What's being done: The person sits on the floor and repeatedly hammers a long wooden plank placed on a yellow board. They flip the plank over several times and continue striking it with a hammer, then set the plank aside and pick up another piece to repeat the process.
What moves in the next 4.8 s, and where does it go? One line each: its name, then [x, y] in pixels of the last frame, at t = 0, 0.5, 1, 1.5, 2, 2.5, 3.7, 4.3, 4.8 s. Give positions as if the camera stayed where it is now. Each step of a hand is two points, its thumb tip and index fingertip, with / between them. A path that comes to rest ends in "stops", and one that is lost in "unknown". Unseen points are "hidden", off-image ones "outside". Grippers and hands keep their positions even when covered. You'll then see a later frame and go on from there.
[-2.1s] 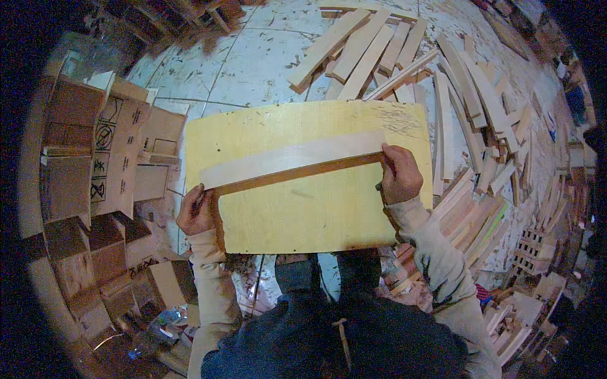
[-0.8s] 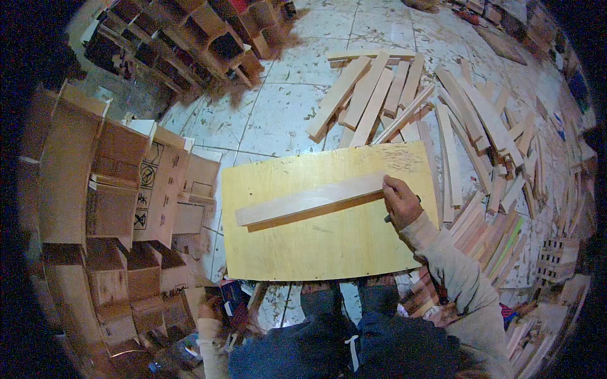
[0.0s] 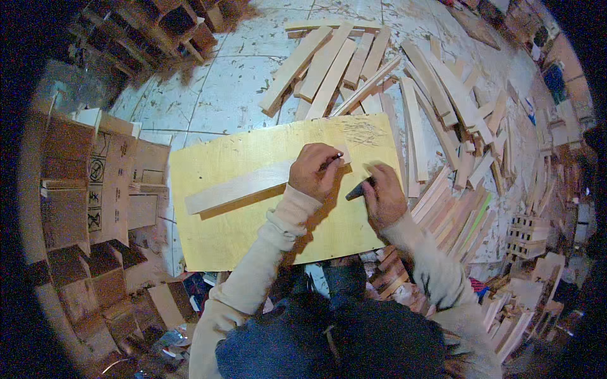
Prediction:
hammer with orange and black handle: [370, 194] [406, 190] [442, 243] [368, 196] [362, 194] [343, 206] [342, 205] [332, 209] [332, 210]
layered pale wooden plank: [266, 180] [267, 179] [268, 179] [266, 179] [309, 165] [346, 154] stops
left hand: [337, 162]/[336, 155] [337, 164]/[332, 149] [317, 154]/[319, 131] [314, 154]/[318, 131] [247, 201]/[227, 184] [184, 300]/[179, 298] [175, 294]/[171, 290] [286, 188]/[283, 181] [279, 189]/[265, 169]
right hand: [367, 187]/[369, 172] [409, 222]/[398, 232] [408, 224]/[391, 234] [366, 218]/[368, 225] [357, 223]/[362, 222] [347, 239]/[348, 227] [349, 226]/[354, 234] [343, 235]/[349, 242] [345, 235]/[353, 239]

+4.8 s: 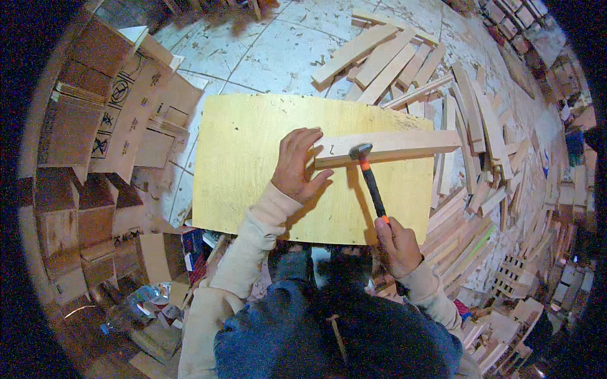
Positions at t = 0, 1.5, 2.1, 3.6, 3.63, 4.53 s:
hammer with orange and black handle: [374, 194] [443, 259] [416, 212] [424, 214] stops
layered pale wooden plank: [394, 145] [391, 153] [260, 130] [320, 144] [320, 144] [329, 153]
smooth pale wooden slat: [449, 121] [449, 121] [449, 121] [370, 132] [368, 130] [337, 137]
left hand: [321, 160]/[315, 136] [323, 176]/[314, 151] [151, 143]/[135, 114] [219, 100]/[206, 90] [215, 105]/[204, 96] [235, 158]/[226, 145]
right hand: [376, 223]/[378, 229] [390, 260]/[388, 257] [402, 238]/[409, 239] [430, 150]/[406, 155] [427, 149]/[403, 156] [413, 155]/[419, 137]

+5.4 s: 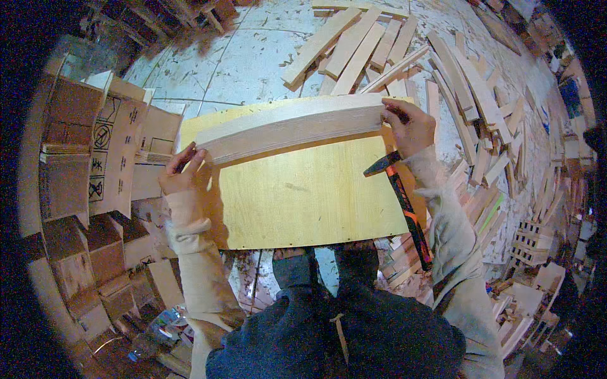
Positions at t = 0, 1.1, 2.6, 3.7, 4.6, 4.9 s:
hammer with orange and black handle: [406, 207] [406, 207] [413, 197] [417, 161] [392, 159] [373, 160]
layered pale wooden plank: [292, 135] [294, 148] [289, 144] [291, 146] [288, 134] [288, 134]
smooth pale wooden slat: [290, 114] [292, 133] [290, 134] [291, 136] [287, 123] [287, 123]
left hand: [201, 154]/[193, 145] [169, 247]/[160, 241] [369, 126]/[369, 117] [345, 116]/[349, 92] [177, 269]/[174, 262] [195, 272]/[195, 265]
right hand: [387, 112]/[387, 99] [387, 136]/[386, 122] [394, 170]/[403, 157] [433, 171]/[419, 190] [397, 177]/[392, 199] [391, 170]/[385, 196]

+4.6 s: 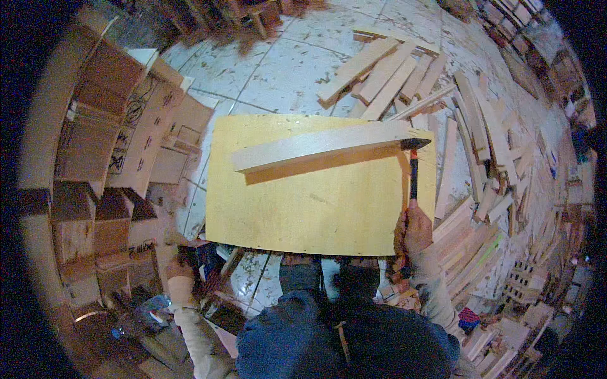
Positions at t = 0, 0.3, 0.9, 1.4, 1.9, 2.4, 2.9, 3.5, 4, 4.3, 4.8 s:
hammer with orange and black handle: [414, 188] [407, 183] [310, 179] [300, 181] [350, 201] [370, 186] [403, 205] [444, 245] stops
layered pale wooden plank: [324, 152] [324, 152] [324, 152] [316, 148] [367, 146] [362, 152] [367, 154] [471, 294] [485, 376] [494, 373] [494, 373]
smooth pale wooden slat: [324, 142] [324, 142] [324, 142] [315, 138] [366, 138] [361, 144] [367, 146] [479, 289] [488, 378] [497, 375] [497, 375]
left hand: [182, 258]/[179, 251] [198, 264]/[198, 257] [243, 174]/[240, 165] [250, 171]/[235, 148] [309, 181]/[301, 154] [307, 179]/[299, 153] [308, 180]/[299, 154] [385, 227]/[394, 195] [334, 202]/[338, 187] [313, 200]/[317, 187] [303, 199]/[307, 188]
right hand: [411, 204]/[404, 224] [408, 197]/[399, 220] [323, 207]/[331, 220] [316, 212]/[328, 220] [365, 239]/[368, 244] [372, 228]/[373, 243] [393, 240]/[397, 241] [448, 281]/[455, 269] [459, 370]/[471, 371] [443, 297]/[446, 299] [422, 275]/[430, 276]

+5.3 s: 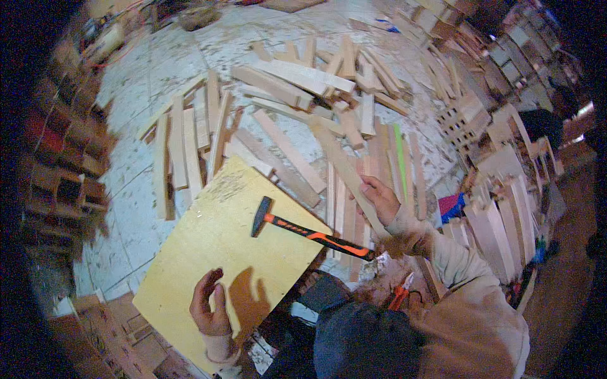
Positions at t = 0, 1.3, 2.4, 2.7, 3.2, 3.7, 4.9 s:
narrow plywood strip: [351, 178] [208, 275] [205, 286] [197, 292] stops
white grained wooden slat: [272, 84] [269, 84] [201, 275] [192, 281] [192, 281] [189, 281] [184, 286]
left hand: [219, 285]/[213, 272] [173, 327]/[165, 320] [187, 339]/[178, 337] [182, 339]/[173, 339] [184, 340]/[176, 341] [184, 373]/[176, 371] [164, 316]/[156, 309]
right hand: [360, 195]/[355, 186] [296, 94]/[298, 101] [246, 225]/[229, 219] [236, 231]/[222, 227] [235, 230]/[219, 226] [232, 242]/[222, 236] [224, 243]/[214, 240]

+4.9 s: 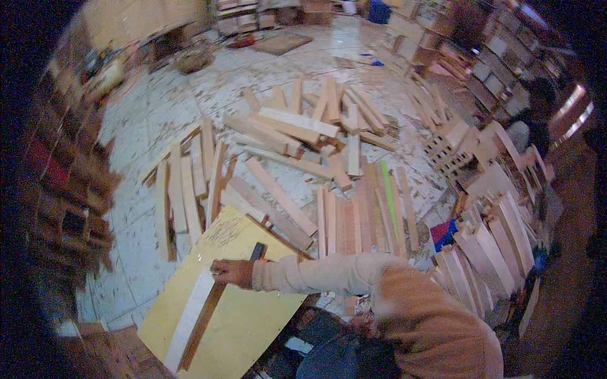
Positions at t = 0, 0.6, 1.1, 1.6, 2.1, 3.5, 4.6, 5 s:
hammer with orange and black handle: [260, 254] [277, 260] [291, 265] [251, 225] [343, 293] [240, 299] stops
narrow plywood strip: [198, 322] [195, 326] [198, 323] [198, 323] [201, 322] [229, 254] stops
white grained wooden slat: [189, 318] [189, 320] [192, 318] [192, 318] [195, 317] [223, 250] stops
left hand: [170, 345]/[161, 339] [210, 277]/[205, 272] [218, 278]/[207, 274] [210, 279]/[197, 271] [205, 282]/[188, 272] [204, 370]/[193, 371] outside outside
right hand: [225, 281]/[216, 278] [231, 276]/[220, 272] [312, 275]/[324, 268] [304, 253]/[297, 271] [288, 293]/[285, 301] [272, 312]/[277, 308] [267, 310]/[280, 311] [267, 311]/[281, 310]

